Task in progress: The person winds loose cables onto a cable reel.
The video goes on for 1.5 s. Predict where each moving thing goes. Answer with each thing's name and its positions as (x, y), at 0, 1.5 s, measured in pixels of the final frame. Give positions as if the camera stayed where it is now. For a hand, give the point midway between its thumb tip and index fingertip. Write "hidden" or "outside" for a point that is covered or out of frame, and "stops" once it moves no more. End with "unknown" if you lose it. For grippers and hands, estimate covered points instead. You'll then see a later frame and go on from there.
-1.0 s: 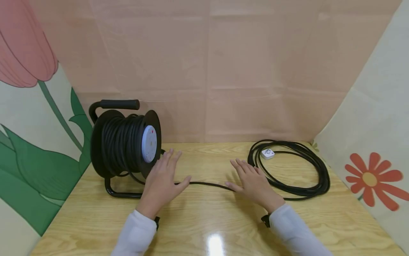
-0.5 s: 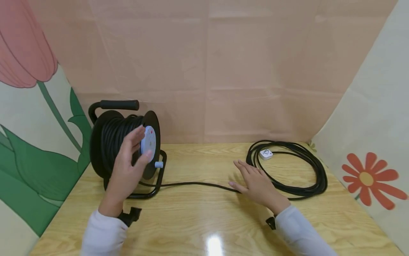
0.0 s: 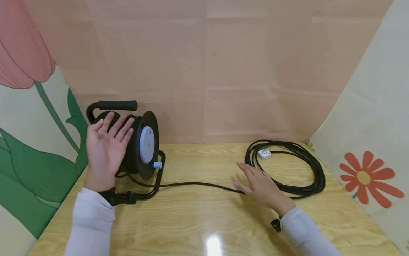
left hand: (119, 115) (117, 102)

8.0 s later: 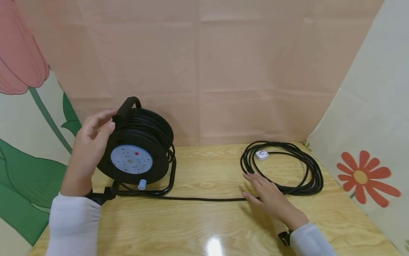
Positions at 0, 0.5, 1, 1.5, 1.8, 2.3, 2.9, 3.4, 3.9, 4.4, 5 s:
left hand: (125, 116) (144, 174) (154, 188) (157, 188) (157, 188) (157, 188) (151, 188) (149, 188) (141, 184) (131, 179) (114, 171)
right hand: (254, 183) (254, 184) (253, 184) (234, 200) (233, 206) (243, 191) (260, 193) (264, 188) (272, 181) (274, 176) (271, 173)

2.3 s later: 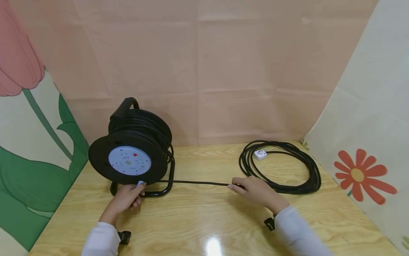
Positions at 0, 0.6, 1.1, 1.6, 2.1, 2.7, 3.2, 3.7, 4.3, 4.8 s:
left hand: (155, 189) (150, 189) (147, 189) (140, 185) (129, 181) (113, 173) (107, 168) (105, 158) (108, 148) (113, 145)
right hand: (242, 191) (259, 192) (263, 187) (270, 180) (272, 175) (270, 173) (264, 170) (256, 169) (245, 168) (240, 166)

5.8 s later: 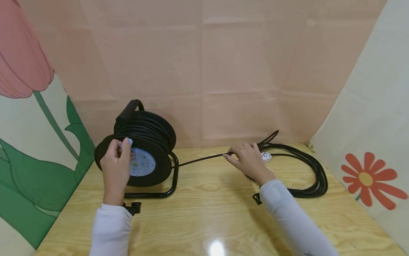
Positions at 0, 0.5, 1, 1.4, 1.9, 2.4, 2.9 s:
left hand: (138, 145) (151, 150) (162, 155) (170, 161) (175, 165) (178, 169) (179, 175)
right hand: (236, 156) (224, 154) (218, 159) (216, 164) (218, 171) (252, 169) (267, 157)

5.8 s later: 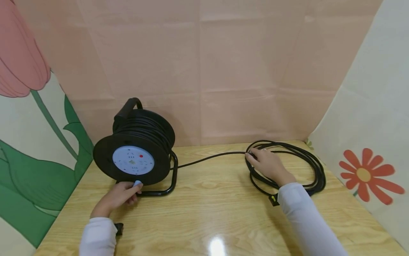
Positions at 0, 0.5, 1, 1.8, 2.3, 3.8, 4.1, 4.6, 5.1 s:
left hand: (151, 190) (143, 188) (137, 186) (126, 177) (121, 173) (110, 160) (110, 157) (112, 150) (115, 148)
right hand: (256, 155) (257, 162) (253, 163) (249, 166) (251, 165) (246, 161) (243, 163) (237, 168) (242, 175)

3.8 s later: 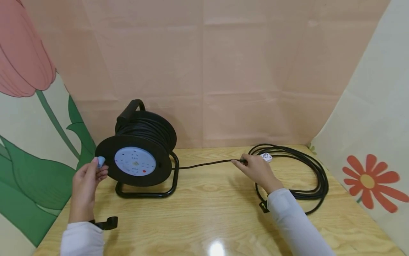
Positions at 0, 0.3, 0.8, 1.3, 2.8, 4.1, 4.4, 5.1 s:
left hand: (111, 160) (111, 158) (114, 151) (117, 148) (134, 144) (144, 146) (149, 149) (165, 157)
right hand: (247, 165) (244, 166) (238, 171) (243, 178) (252, 173) (269, 165) (267, 162) (262, 162)

